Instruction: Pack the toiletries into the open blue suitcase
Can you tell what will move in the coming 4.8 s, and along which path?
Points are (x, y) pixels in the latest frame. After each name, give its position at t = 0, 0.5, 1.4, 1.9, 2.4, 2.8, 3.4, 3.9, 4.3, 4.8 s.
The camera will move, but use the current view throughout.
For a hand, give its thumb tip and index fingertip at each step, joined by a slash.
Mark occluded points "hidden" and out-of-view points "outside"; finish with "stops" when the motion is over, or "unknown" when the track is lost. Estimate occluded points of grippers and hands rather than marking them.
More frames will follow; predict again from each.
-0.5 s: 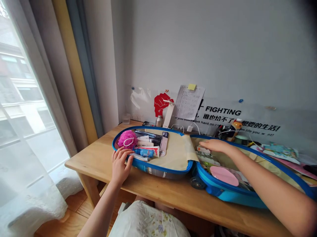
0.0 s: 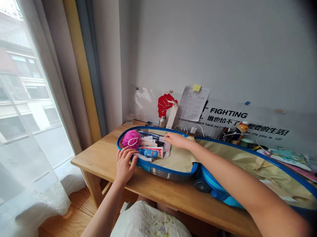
small clear bottle with white cap: (162, 139) (165, 153) (163, 157) stops
small white and orange box: (208, 153) (208, 153) (208, 153) (208, 153) (207, 152) (208, 151) (177, 138) (166, 147) stops
right hand: (164, 138)/(165, 138) (168, 151)/(167, 152) (164, 153)/(165, 151) (218, 152)/(212, 152) (211, 155)/(205, 152) (211, 153)/(210, 152) (177, 141)/(176, 133) (164, 146)/(166, 147) (164, 145)/(165, 142) (215, 157)/(211, 156)

